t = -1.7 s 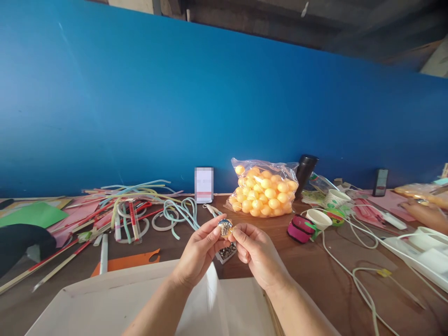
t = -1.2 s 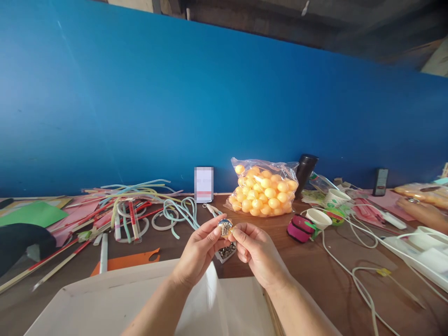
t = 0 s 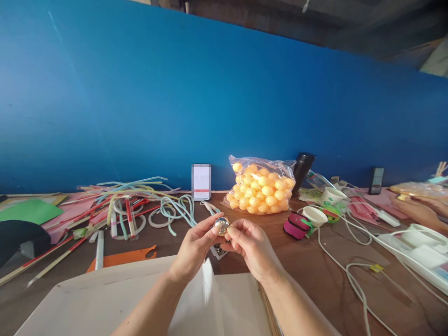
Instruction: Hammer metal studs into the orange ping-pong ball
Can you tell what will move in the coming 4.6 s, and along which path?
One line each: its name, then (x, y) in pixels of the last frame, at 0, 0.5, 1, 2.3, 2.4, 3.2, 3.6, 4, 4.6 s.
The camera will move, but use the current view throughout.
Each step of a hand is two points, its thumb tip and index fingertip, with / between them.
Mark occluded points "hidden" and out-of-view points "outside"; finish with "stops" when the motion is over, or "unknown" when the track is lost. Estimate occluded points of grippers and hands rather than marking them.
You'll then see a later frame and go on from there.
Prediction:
studded orange ping-pong ball: (222, 227) (222, 225) (222, 227) (214, 220) stops
small wooden-handled hammer: (265, 301) (265, 301) (265, 301) (242, 245) (241, 245) (239, 247) (239, 247) (239, 246) (244, 245)
left hand: (217, 227)/(223, 213) (213, 224)/(221, 211) (216, 225)/(222, 213) (209, 219)/(213, 210) (209, 219)/(213, 210) (210, 219)/(212, 209) (211, 220)/(213, 209) (210, 220)/(212, 209) (206, 219)/(212, 208)
right hand: (229, 226)/(231, 233) (233, 221)/(231, 228) (227, 223)/(229, 230) (242, 243)/(235, 258) (241, 244)/(230, 248) (238, 247)/(230, 229) (238, 246)/(231, 229) (239, 246)/(230, 233) (246, 248)/(234, 235)

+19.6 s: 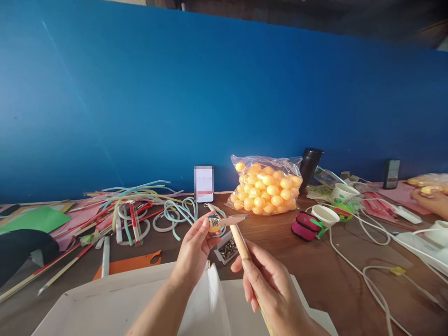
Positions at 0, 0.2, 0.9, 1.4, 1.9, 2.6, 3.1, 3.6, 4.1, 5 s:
small wooden-handled hammer: (245, 255) (243, 255) (243, 255) (243, 256) (246, 254) (259, 258) (243, 230) stops
right hand: (244, 258)/(233, 243) (244, 256)/(234, 242) (243, 255)/(234, 243) (243, 257)/(233, 245) (244, 256)/(235, 244) (254, 254)/(246, 236) (243, 244)/(236, 241) (231, 247)/(227, 247) (233, 247)/(232, 249) (234, 231)/(234, 235)

